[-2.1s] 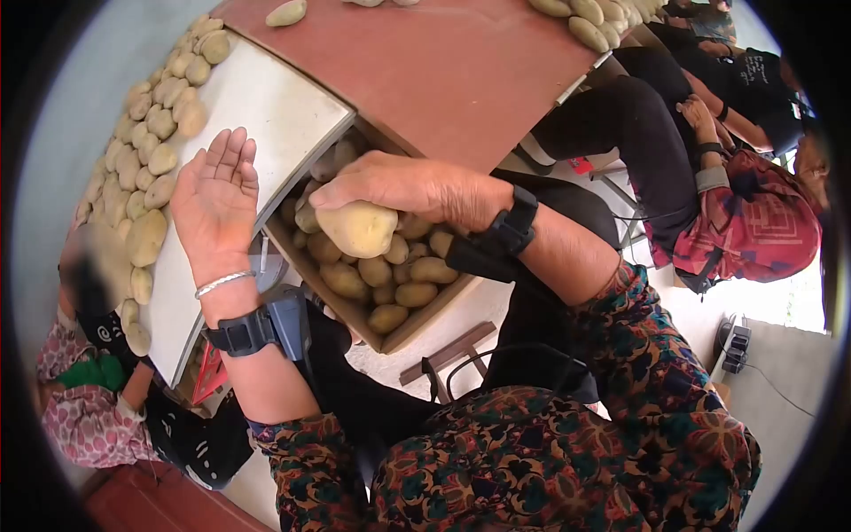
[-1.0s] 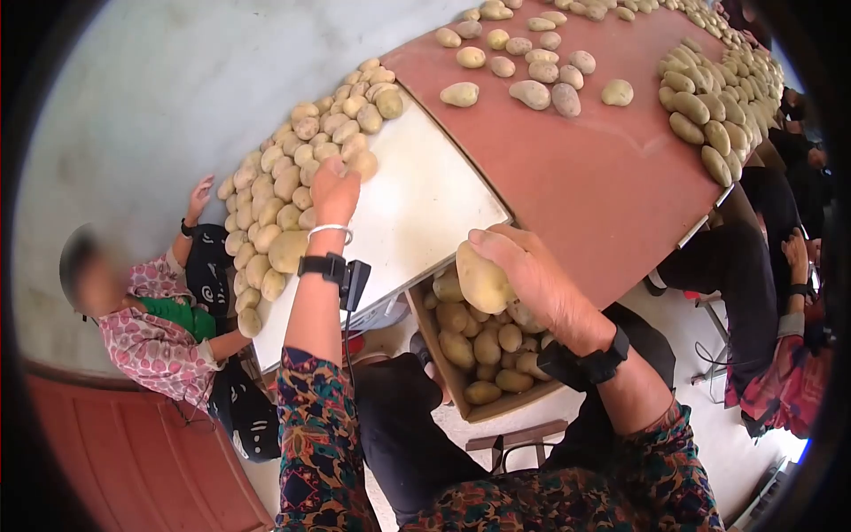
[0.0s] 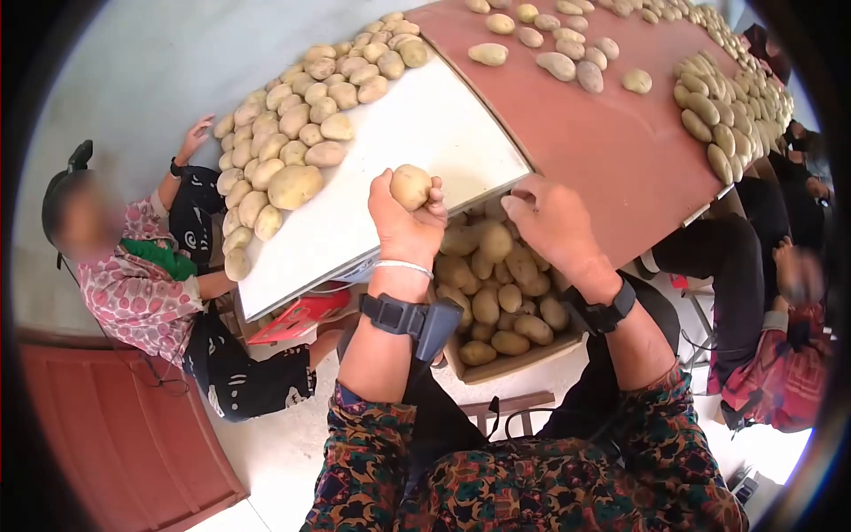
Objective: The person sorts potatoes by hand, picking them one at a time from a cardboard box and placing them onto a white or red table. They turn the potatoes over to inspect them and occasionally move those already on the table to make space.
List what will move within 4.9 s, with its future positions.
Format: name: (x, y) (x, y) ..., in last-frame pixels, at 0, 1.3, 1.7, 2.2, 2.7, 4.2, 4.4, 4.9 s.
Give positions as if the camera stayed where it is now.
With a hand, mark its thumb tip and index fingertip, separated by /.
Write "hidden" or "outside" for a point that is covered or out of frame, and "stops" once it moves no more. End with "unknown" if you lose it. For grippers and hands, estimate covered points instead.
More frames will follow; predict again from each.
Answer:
small round potato: (411, 186) (319, 200) (324, 197) (341, 188) (351, 179) (318, 214) (309, 215) (329, 203)
pale oval potato: (338, 128) (329, 129) (349, 131) (484, 160) (534, 273) hidden hidden hidden
brownish oval potato: (326, 154) (326, 154) (326, 154) (326, 154) (326, 154) (326, 154) (318, 154) (433, 167)
left hand: (387, 169)/(415, 170) (299, 195)/(322, 181) (301, 193)/(328, 177) (319, 179)/(338, 172) (330, 164)/(356, 157) (297, 215)/(314, 203) (288, 215)/(304, 200) (306, 196)/(326, 182)
right hand: (511, 205)/(522, 201) (331, 132)/(322, 123) (361, 143)/(344, 133) (489, 183)/(474, 161) (534, 256)/(528, 276) (360, 170)/(365, 160) (321, 159)/(319, 143) (422, 154)/(424, 168)

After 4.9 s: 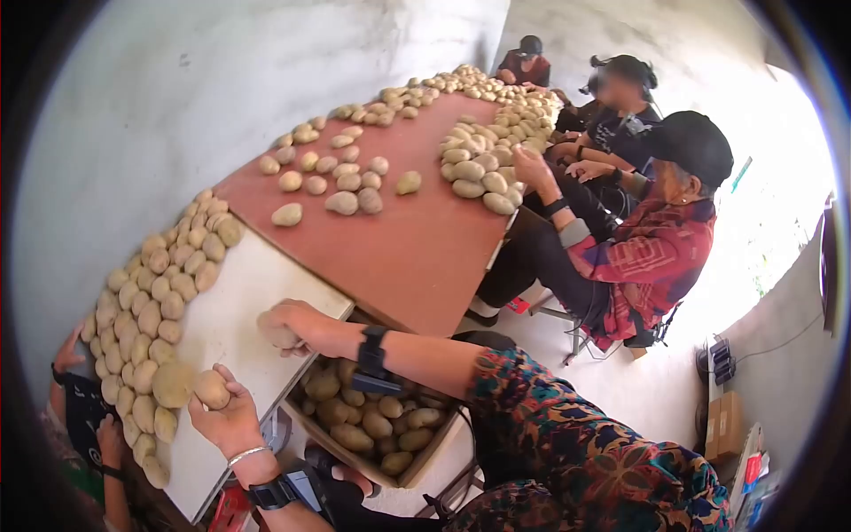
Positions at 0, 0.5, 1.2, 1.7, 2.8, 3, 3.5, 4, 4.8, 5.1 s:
small round potato: (211, 388) (237, 375) (302, 380) (307, 406) (314, 418) (312, 410) (334, 405) (330, 409) hidden hidden
brownish oval potato: (279, 330) (452, 272) (397, 276) (394, 277) hidden hidden hidden hidden hidden hidden
left hand: (191, 387)/(201, 371) (220, 366)/(228, 354) (286, 358)/(302, 354) (309, 390)/(317, 402) (323, 433)/(319, 422) (317, 425)/(315, 413) (350, 419)/(335, 400) (331, 410)/(317, 403) (362, 393)/(356, 364) (352, 360)/(375, 367)
right hand: (268, 322)/(273, 333) (464, 249)/(445, 268) (402, 249)/(385, 270) (400, 255)/(382, 273) (355, 339)/(354, 343) (362, 327)/(359, 332) (367, 322)/(362, 330) (369, 313)/(363, 324) (375, 303)/(366, 313) (377, 308)/(369, 317)

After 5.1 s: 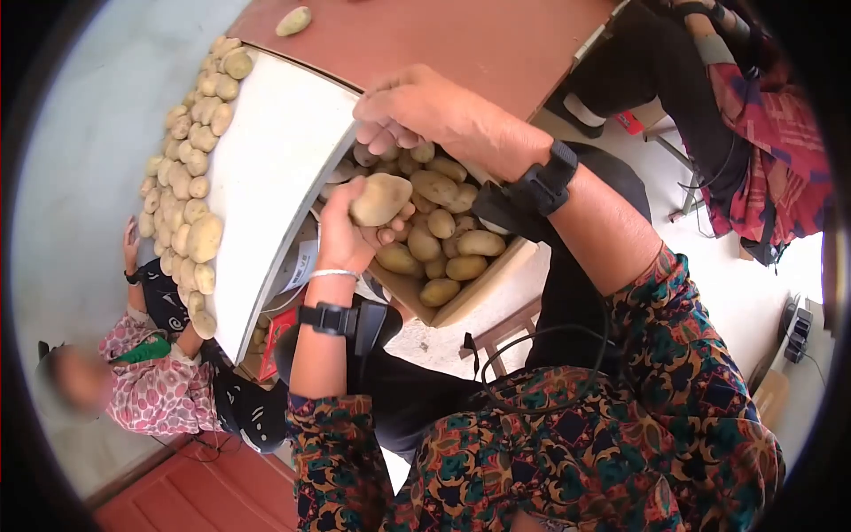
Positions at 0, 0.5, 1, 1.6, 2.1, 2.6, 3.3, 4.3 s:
plump yellow potato: (380, 199) (320, 188) (322, 157) (308, 156) (337, 149) (347, 166) (448, 28) (292, 97)
left hand: (358, 179)/(397, 185) (290, 177)/(336, 164) (312, 172)/(302, 140) (347, 162)/(288, 137) (349, 145)/(330, 130) (310, 165)/(345, 142) (291, 170)/(317, 160) (228, 198)/(241, 184)
right hand: (366, 109)/(363, 122) (355, 138)/(359, 136) (318, 161)/(337, 156) (320, 174)/(319, 145) (328, 126)/(348, 145) (321, 160)/(342, 147) (478, 6)/(440, 13) (291, 113)/(295, 71)

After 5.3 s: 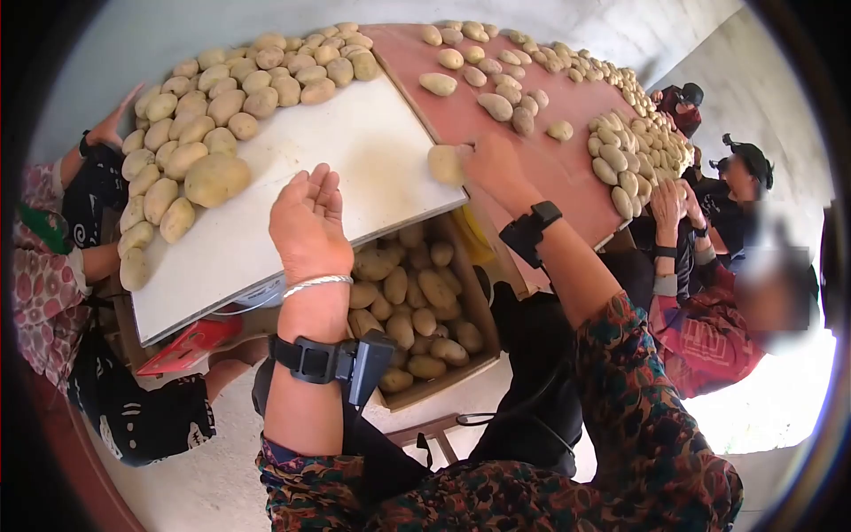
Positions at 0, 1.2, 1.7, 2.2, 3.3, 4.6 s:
long knobbly potato: hidden (440, 279) (412, 174) (409, 173) (417, 182) (417, 182)
small pale potato: hidden hidden hidden hidden (423, 322) (427, 139)
left hand: (299, 176)/(307, 172) (268, 180)/(279, 175) (286, 180)/(293, 173) (283, 175)/(291, 169) (280, 177)/(287, 166) (259, 189)/(271, 174)
right hand: (453, 148)/(465, 155) (428, 299)/(438, 270) (409, 199)/(436, 171) (410, 202)/(430, 175) (420, 326)/(431, 330) (449, 300)/(457, 291)

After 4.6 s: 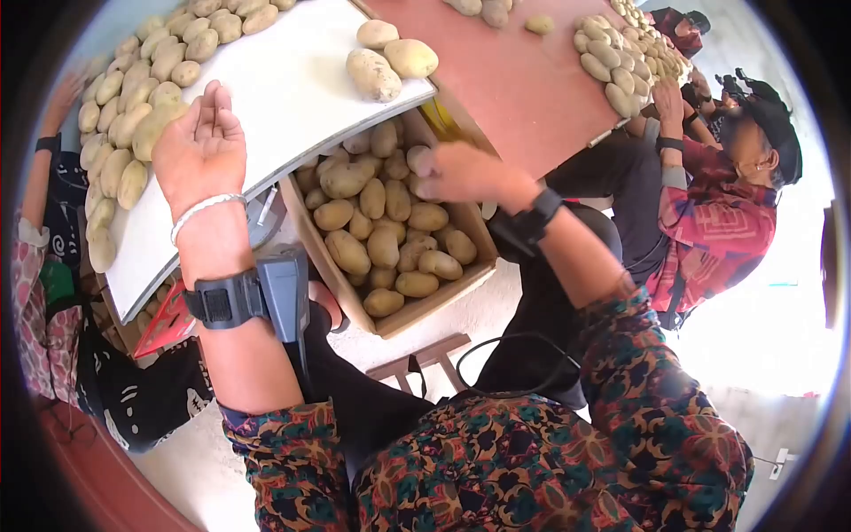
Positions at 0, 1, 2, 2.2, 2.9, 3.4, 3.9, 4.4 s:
small tan potato: (422, 161) (358, 66) (329, 40) stops
pale oblong potato: hidden hidden hidden hidden (365, 192) (428, 3) (413, 11) (416, 20)
left hand: (193, 107)/(207, 94) (203, 99)/(215, 93) (181, 113)/(197, 99) (180, 117)/(199, 100) (204, 96)/(217, 88) (246, 71)/(260, 67) (261, 68)/(278, 59) (267, 64)/(282, 58)
right hand: (425, 191)/(433, 182) (368, 76)/(365, 54) (407, 220)/(417, 205) (381, 208)/(387, 193) (367, 211)/(374, 173) (422, 15)/(436, 4) (411, 20)/(419, 18) (423, 13)/(433, 13)

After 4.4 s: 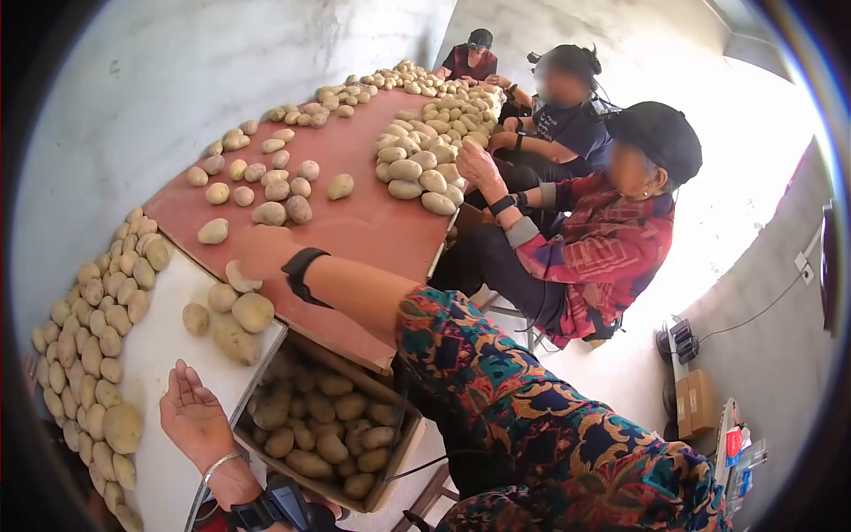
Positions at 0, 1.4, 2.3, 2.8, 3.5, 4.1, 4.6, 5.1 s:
large greenish potato: hidden (266, 413) (206, 385) (207, 374) (211, 370) (214, 364) stops
left hand: (167, 382)/(174, 366) (122, 428)/(133, 406) (125, 430)/(131, 408) (126, 427)/(132, 404) (195, 385)/(196, 374) (215, 375)/(200, 376) (184, 399)/(184, 400) (282, 449)/(274, 431)
right hand: (244, 266)/(253, 255) (281, 418)/(273, 409) (217, 407)/(198, 368) (235, 390)/(211, 371) (232, 399)/(219, 367) (239, 395)/(231, 367) (275, 340)/(274, 321) (306, 317)/(297, 312)

